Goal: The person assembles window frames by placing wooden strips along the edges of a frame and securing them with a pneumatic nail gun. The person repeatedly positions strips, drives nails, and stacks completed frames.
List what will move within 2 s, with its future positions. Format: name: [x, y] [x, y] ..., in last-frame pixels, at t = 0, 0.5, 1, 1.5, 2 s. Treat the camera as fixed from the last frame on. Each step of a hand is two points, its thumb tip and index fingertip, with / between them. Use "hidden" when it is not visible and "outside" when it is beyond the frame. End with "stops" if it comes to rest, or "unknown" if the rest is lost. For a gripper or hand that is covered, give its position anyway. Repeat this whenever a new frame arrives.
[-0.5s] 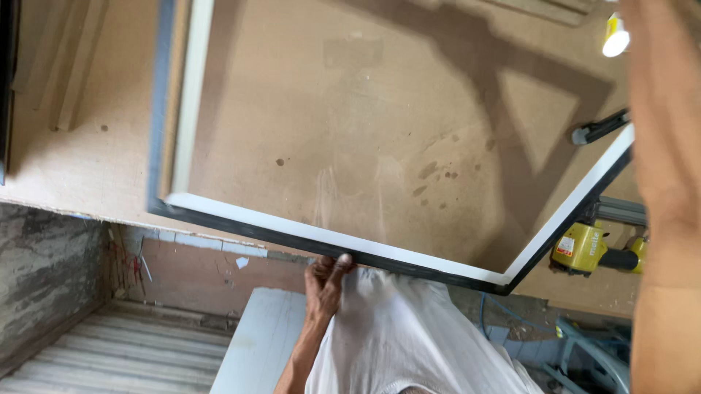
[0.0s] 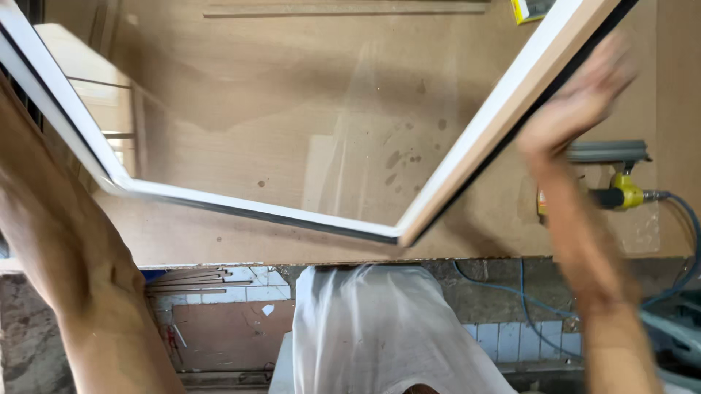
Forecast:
black-edged glass frame with white border: [279, 77] [332, 136] [351, 143] stops
right hand: [563, 98]/[564, 75] [369, 272]/[365, 271] [439, 277]/[433, 268] [617, 180]/[612, 185] [625, 181]/[625, 186]

